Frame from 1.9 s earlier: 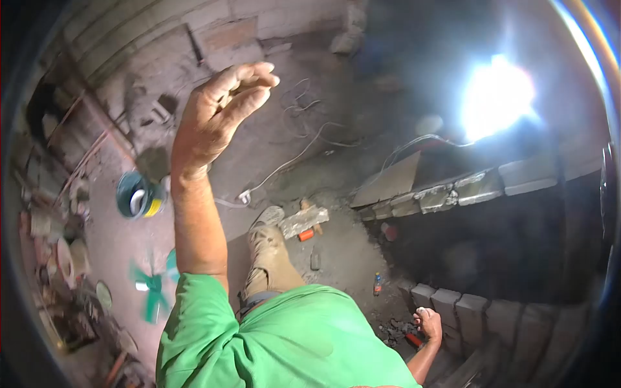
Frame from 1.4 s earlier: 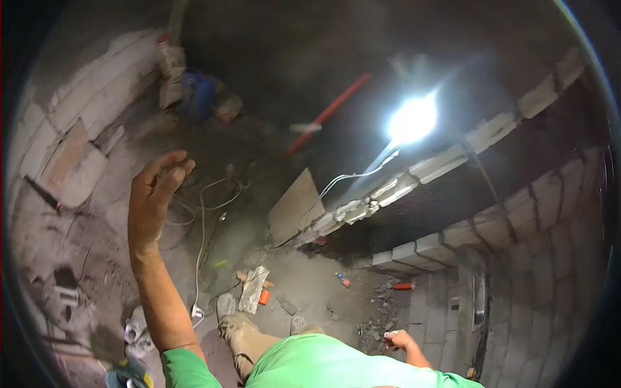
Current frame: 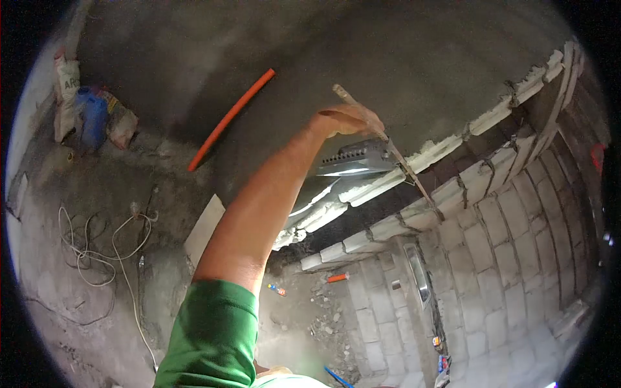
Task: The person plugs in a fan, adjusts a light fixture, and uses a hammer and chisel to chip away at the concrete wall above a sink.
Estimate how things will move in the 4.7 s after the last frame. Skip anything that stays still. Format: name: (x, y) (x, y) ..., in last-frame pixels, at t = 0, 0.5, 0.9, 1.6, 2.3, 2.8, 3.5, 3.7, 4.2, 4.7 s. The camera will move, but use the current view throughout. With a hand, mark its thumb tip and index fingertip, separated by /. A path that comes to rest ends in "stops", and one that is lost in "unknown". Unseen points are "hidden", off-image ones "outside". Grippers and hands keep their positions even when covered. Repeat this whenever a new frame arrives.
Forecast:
gray LED floodlight: (353, 160) (360, 171) (361, 175) (361, 177) (371, 180) (369, 183) (367, 177) (377, 178) stops
left hand: (379, 129)/(381, 125) (382, 145)/(383, 140) (378, 147)/(383, 139) (381, 146)/(387, 140) (381, 143)/(386, 141) (378, 143)/(380, 140) (369, 139)/(366, 138) (359, 141)/(355, 131) (366, 181)/(351, 158) (475, 376)/(482, 372)
right hand: (349, 385)/outside (368, 366)/(366, 366) (400, 226)/(422, 196) (368, 190)/(401, 151) (377, 191)/(401, 148) (384, 176)/(400, 151) (403, 193)/(429, 165) (420, 233)/(442, 210) (337, 382)/(340, 383) (335, 385)/(333, 380)

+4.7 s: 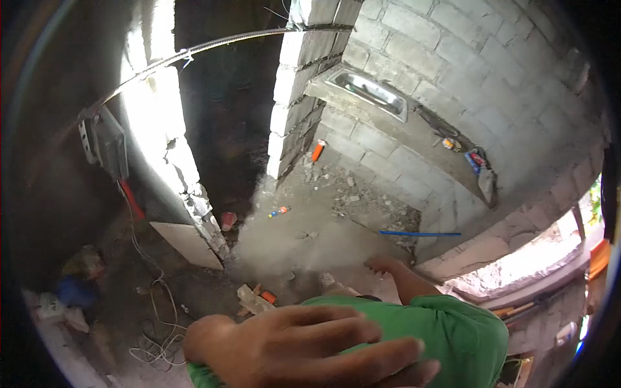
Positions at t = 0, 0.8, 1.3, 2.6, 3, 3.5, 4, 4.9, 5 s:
green pipe-handled nail chisel: (363, 93) (363, 93) (367, 92) (382, 69) (386, 66) stops
claw hammer with black grip: (439, 123) (439, 123) (439, 123) (421, 95) (417, 62) (409, 71) (408, 68) stops
left hand: (397, 370)/(421, 359) (406, 164)/(406, 157) (372, 91)/(369, 88) (385, 70)/(381, 74) (389, 68)/(385, 70) (389, 71)/(385, 72) (389, 72)/(385, 74) (389, 70)/(384, 72) (389, 68)/(384, 69)
right hand: (367, 274)/(365, 268) (422, 231)/(418, 230) (456, 141)/(454, 141) (426, 104)/(426, 107) (420, 71)/(418, 75) (412, 76)/(414, 77) (411, 72)/(414, 72) stops

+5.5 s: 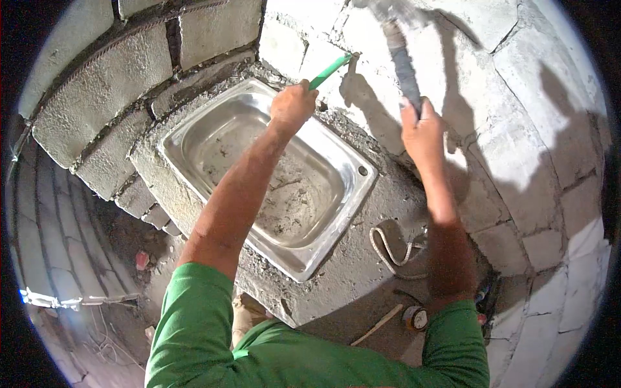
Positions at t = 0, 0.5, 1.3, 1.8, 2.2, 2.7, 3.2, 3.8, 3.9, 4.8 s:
green pipe-handled nail chisel: (318, 81) (319, 78) (317, 74) (315, 69) (322, 101) (329, 89) (325, 77) (328, 65) (328, 65) (335, 60)
claw hammer with black grip: (408, 78) (401, 67) (435, 116) (418, 83) (418, 104) (419, 118) (383, 90) (416, 62) (446, 54) (391, 81)
left hand: (315, 92)/(305, 93) (316, 88)/(309, 89) (313, 82)/(300, 86) (311, 76)/(300, 78) (315, 111)/(303, 107) (329, 95)/(323, 107) (323, 81)/(311, 94) (328, 73)/(312, 80) (327, 70)/(311, 79) (332, 66)/(317, 70)
right hand: (402, 102)/(410, 108) (392, 89)/(400, 99) (426, 143)/(424, 152) (420, 101)/(413, 107) (413, 129)/(400, 135) (421, 139)/(412, 146) (381, 104)/(400, 113) (412, 80)/(413, 92) (429, 73)/(430, 82) (393, 93)/(405, 107)

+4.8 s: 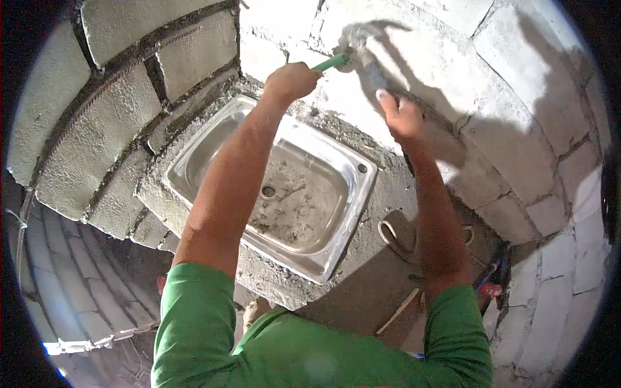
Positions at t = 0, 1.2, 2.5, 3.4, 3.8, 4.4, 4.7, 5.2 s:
green pipe-handled nail chisel: (318, 69) (311, 69) (171, 187) (175, 178) (290, 68) (308, 61) stops
claw hammer with black grip: (376, 82) (430, 86) (321, 130) (351, 96) (435, 101) (433, 65) (379, 80) (373, 76)
left hand: (317, 76)/(303, 81) (311, 73)/(295, 83) (171, 189)/(183, 197) (177, 185)/(189, 191) (290, 75)/(276, 83) (304, 66)/(292, 72) (305, 63)/(293, 71) (301, 66)/(290, 69)
right hand: (380, 95)/(393, 105) (427, 103)/(416, 117) (323, 145)/(341, 137) (354, 110)/(364, 124) (432, 107)/(418, 116) (432, 68)/(418, 84) (375, 86)/(381, 88) (371, 84)/(383, 86)

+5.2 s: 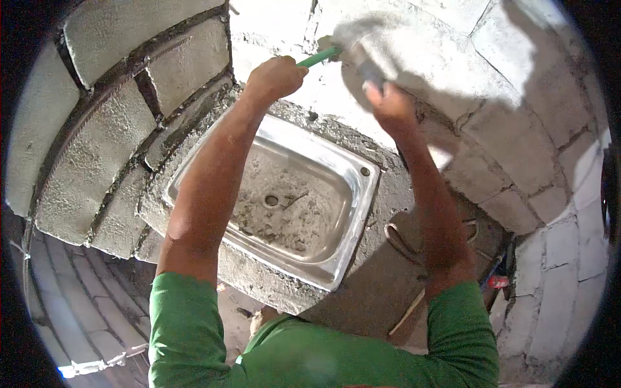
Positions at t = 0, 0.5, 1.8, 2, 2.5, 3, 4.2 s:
green pipe-handled nail chisel: (305, 64) (284, 92) (301, 72) (273, 74) (321, 106) (326, 98) (326, 94)
claw hammer with black grip: (373, 80) (417, 114) (391, 112) (407, 123) (423, 132) (401, 130) (388, 113)
left hand: (298, 72)/(287, 76) (281, 100)/(275, 115) (290, 78)/(274, 82) (273, 79)/(260, 93) (322, 116)/(308, 117) (328, 106)/(315, 108) (329, 105)/(316, 104)
right hand: (371, 88)/(383, 89) (415, 123)/(409, 129) (389, 119)/(393, 126) (407, 131)/(400, 147) (430, 138)/(412, 148) (389, 142)/(389, 140) (385, 123)/(386, 130)

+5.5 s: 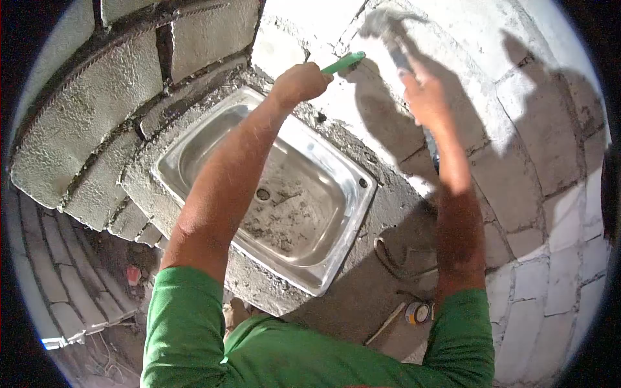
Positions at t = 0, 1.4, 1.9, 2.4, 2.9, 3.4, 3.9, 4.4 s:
green pipe-handled nail chisel: (329, 71) hidden (161, 268) (216, 245) (209, 239) (201, 240) (296, 76) (330, 71)
claw hammer with black grip: (408, 76) (400, 255) (389, 256) stops
right hand: (403, 71)/(408, 55) (398, 238)/(394, 250) (428, 275)/(435, 258) (441, 329)/(443, 325) (422, 357)/(424, 353) (430, 349)/(429, 345) stops

